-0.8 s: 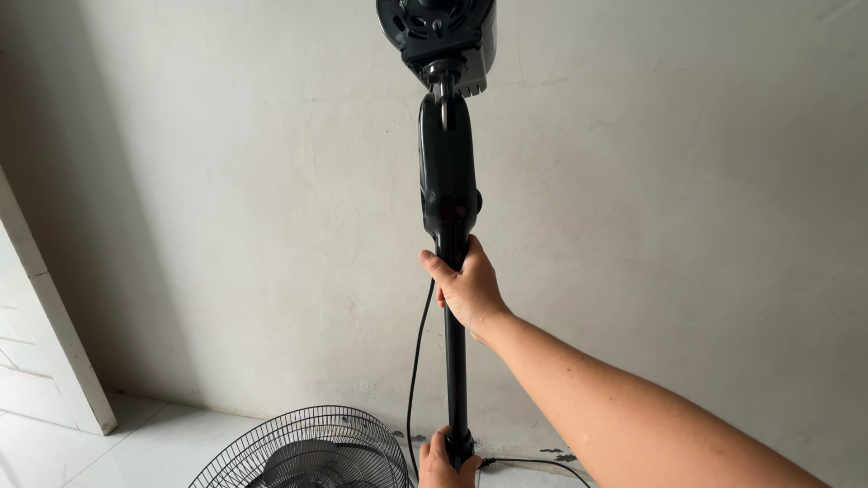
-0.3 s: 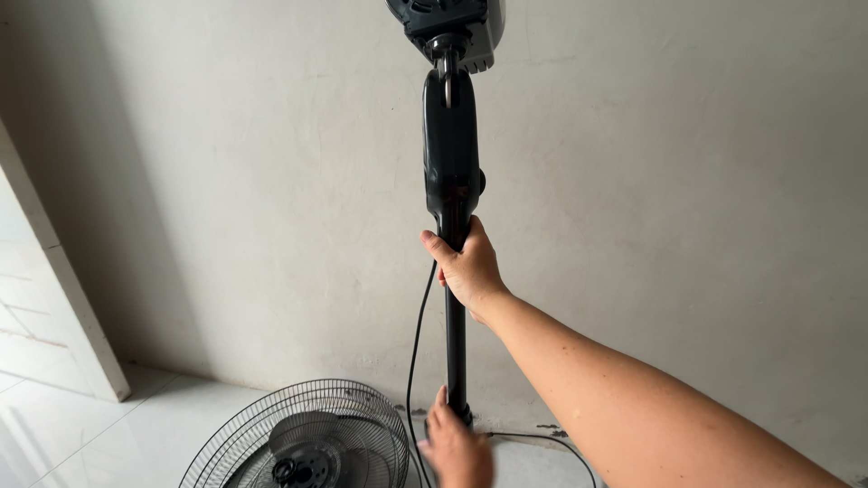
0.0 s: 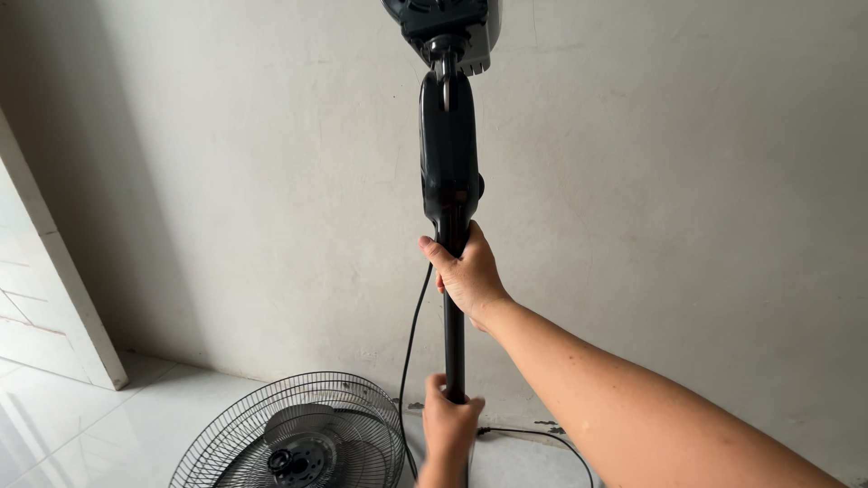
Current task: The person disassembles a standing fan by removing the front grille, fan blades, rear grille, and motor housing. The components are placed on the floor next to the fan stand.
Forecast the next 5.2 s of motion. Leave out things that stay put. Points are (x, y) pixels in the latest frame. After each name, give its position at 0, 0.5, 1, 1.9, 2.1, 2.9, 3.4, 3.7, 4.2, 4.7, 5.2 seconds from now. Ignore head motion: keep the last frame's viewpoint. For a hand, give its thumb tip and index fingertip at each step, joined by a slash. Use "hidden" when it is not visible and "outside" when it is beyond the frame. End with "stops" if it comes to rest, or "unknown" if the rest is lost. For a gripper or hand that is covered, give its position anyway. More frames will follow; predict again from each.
black fan stand with motor head: (450, 210) (453, 216) (449, 217) (460, 191) (466, 189) (450, 194) (451, 198) (450, 193) (449, 196) (448, 204) (452, 205)
left hand: (482, 402)/(458, 388) (476, 406)/(443, 381) (479, 417)/(462, 405) (474, 411)/(471, 413) (471, 411)/(462, 411) (480, 436)/(450, 387) (468, 421)/(464, 418) (467, 403)/(457, 417) (466, 415)/(456, 415) (470, 413)/(458, 411) (423, 355)/(422, 340)
right hand: (419, 237)/(441, 241) (420, 244)/(442, 249) (418, 249)/(440, 254) (425, 224)/(447, 233) (428, 208)/(450, 220) (420, 223)/(438, 230) (420, 224)/(438, 233) (422, 218)/(438, 228) (425, 221)/(442, 234) (428, 221)/(444, 239) (420, 238)/(442, 250)

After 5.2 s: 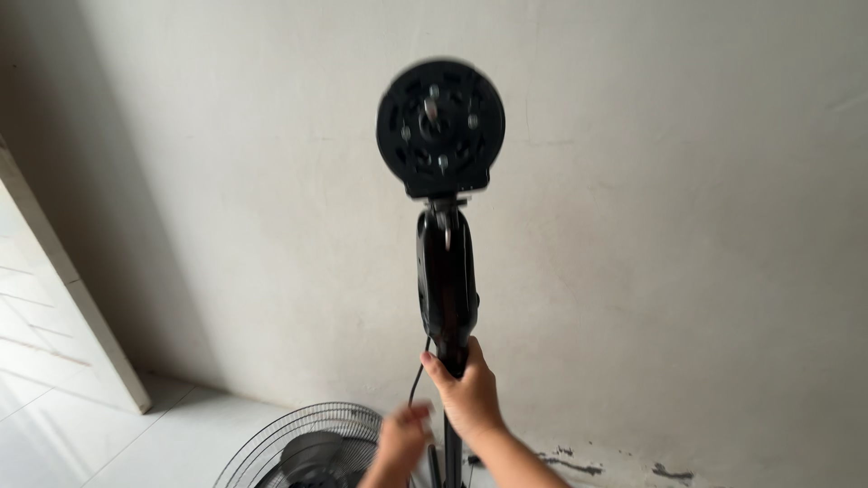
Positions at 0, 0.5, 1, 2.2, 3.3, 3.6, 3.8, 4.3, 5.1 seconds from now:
black fan stand with motor head: (449, 332) (440, 235) (440, 235) (478, 227) (469, 272) stops
left hand: (431, 417)/(430, 400) (241, 69)/(310, 112) outside outside unknown
right hand: (423, 352)/(442, 354) (518, 161)/(589, 146) outside outside unknown

